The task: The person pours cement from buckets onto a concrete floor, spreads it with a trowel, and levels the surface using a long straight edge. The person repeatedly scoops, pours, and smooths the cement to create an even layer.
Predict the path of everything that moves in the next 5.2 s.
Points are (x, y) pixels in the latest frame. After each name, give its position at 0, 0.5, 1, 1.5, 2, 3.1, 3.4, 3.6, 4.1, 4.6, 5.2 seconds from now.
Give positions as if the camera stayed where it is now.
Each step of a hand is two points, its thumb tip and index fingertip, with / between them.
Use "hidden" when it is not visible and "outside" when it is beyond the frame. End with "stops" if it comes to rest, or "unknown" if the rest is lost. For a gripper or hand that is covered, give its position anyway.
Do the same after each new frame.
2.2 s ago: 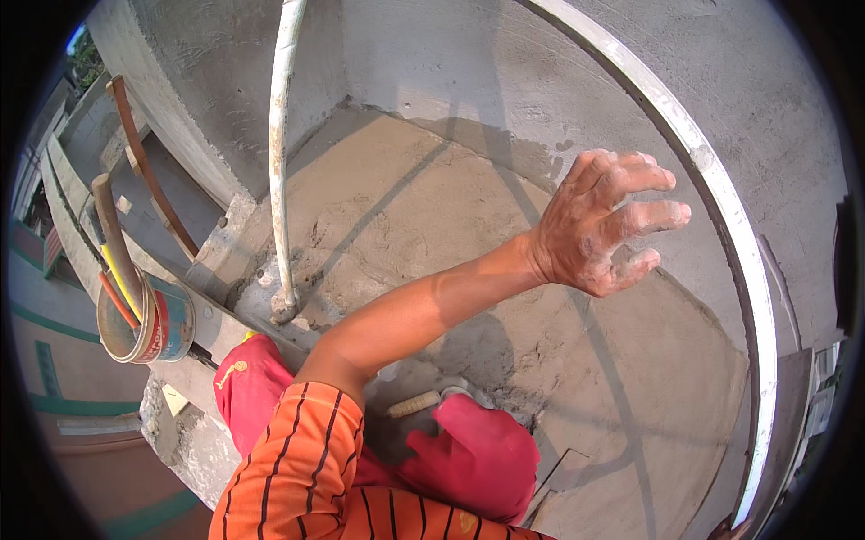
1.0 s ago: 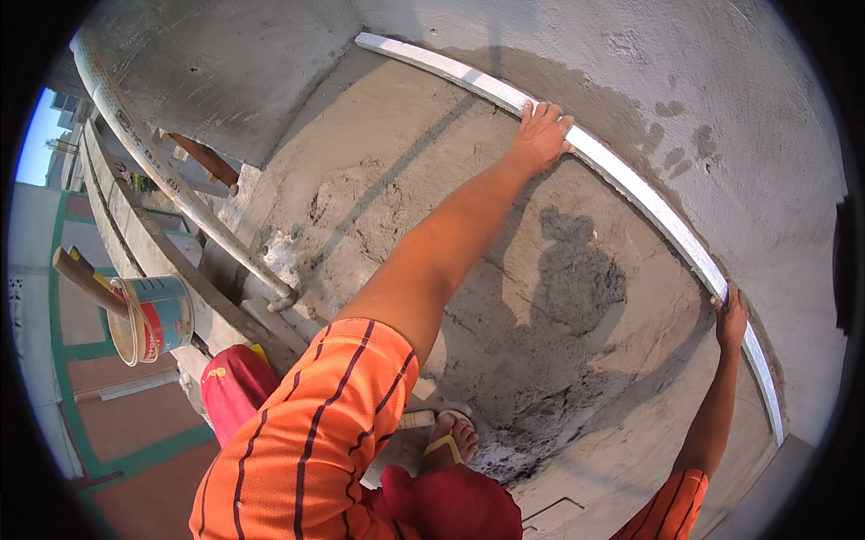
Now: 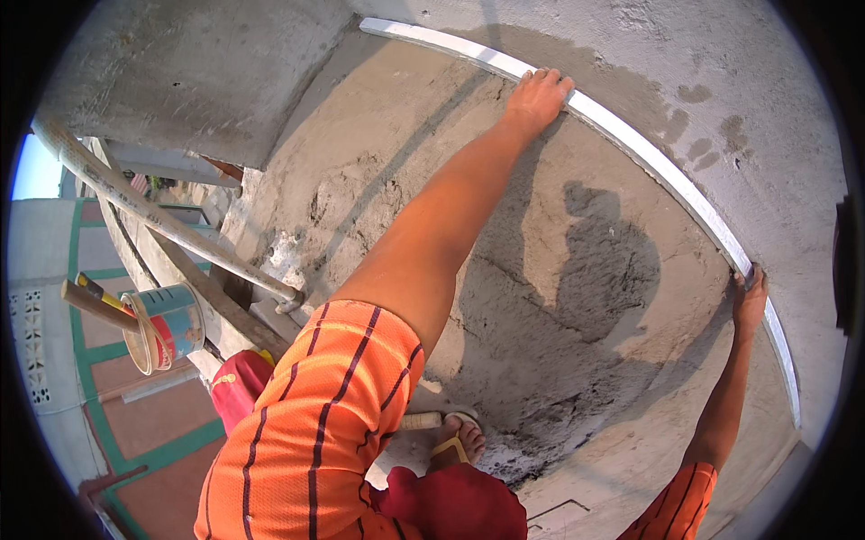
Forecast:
long white metal straight edge: (658, 163) (652, 164) (655, 181) (690, 206) (689, 200) (683, 195) (685, 196) (689, 198) (670, 179) (680, 190) (692, 201)
left hand: (560, 101)/(566, 86) (547, 98)/(553, 82) (529, 102)/(533, 76) (518, 87)/(521, 64) (521, 85)/(521, 59) (504, 78)/(512, 55) (499, 85)/(517, 59) (502, 86)/(522, 59) (511, 83)/(518, 56) (521, 84)/(520, 56) (523, 63)/(517, 41)
right hand: (740, 275)/(757, 263) (737, 274)/(752, 258) (727, 278)/(743, 264) (728, 272)/(742, 255) (732, 273)/(747, 255) (732, 273)/(743, 255) (743, 279)/(757, 258) (764, 330)/(780, 317) (731, 349)/(744, 341) stops

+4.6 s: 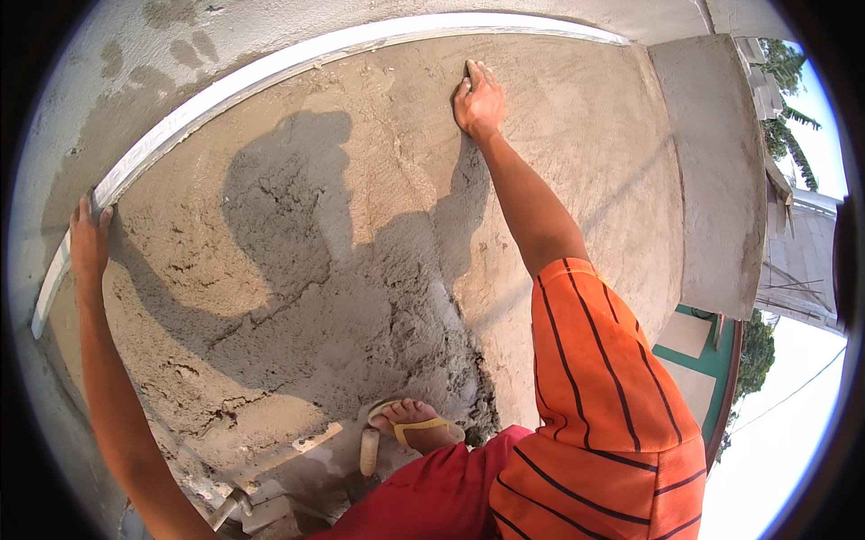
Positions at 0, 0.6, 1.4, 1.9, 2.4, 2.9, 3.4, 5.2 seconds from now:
long white metal straight edge: (277, 65) (295, 56) (313, 76) (318, 83) (322, 88) (334, 103) (339, 106) (363, 120)
left hand: (101, 210)/(82, 195) (81, 206)/(70, 194) (87, 215)/(86, 228) (93, 221)/(88, 234) (92, 228)/(89, 239) (127, 291)/(110, 273) (134, 293)/(115, 281) (115, 313)/(104, 259)
right hand: (466, 81)/(472, 61) (466, 84)/(472, 64) (464, 83)/(471, 64) (463, 84)/(471, 63) (463, 84)/(471, 64) (464, 84)/(472, 70) (462, 86)/(471, 75) (450, 90)/(469, 66)

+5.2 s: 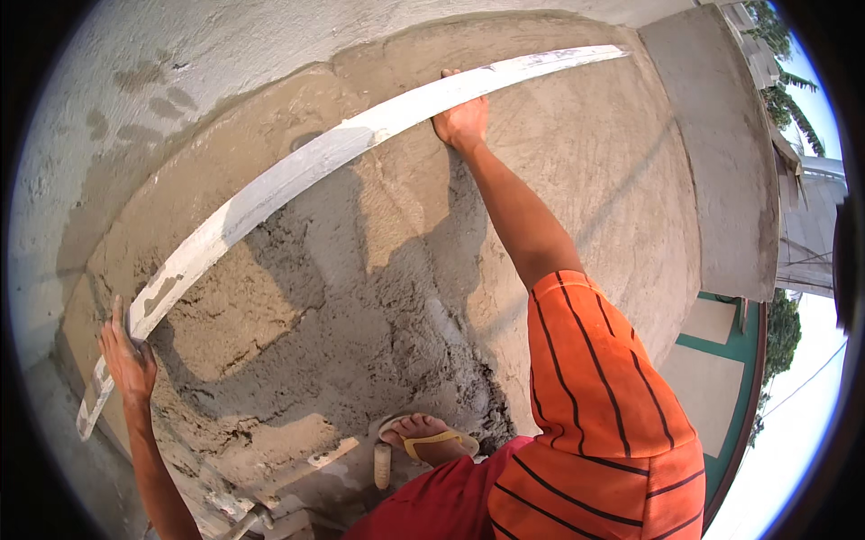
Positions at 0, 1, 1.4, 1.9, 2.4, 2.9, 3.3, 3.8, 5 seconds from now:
long white metal straight edge: (349, 139) (287, 184) (280, 220) (246, 333) (221, 382) (351, 279) (351, 190) (422, 331) (414, 339)
left hand: (132, 343)/(117, 296) (138, 335)/(124, 305) (140, 386)/(124, 364) (208, 439)/(189, 424) (217, 457)/(205, 467) (167, 493)/(164, 469) (169, 483)/(165, 461) stops
right hand: (432, 98)/(448, 70) (440, 91)/(451, 66) (459, 133)/(456, 95) (509, 66)/(489, 69) (321, 252)/(303, 254) (543, 340)/(484, 193) (754, 141)/(730, 113) (743, 73)/(724, 67) (731, 83)/(709, 74)

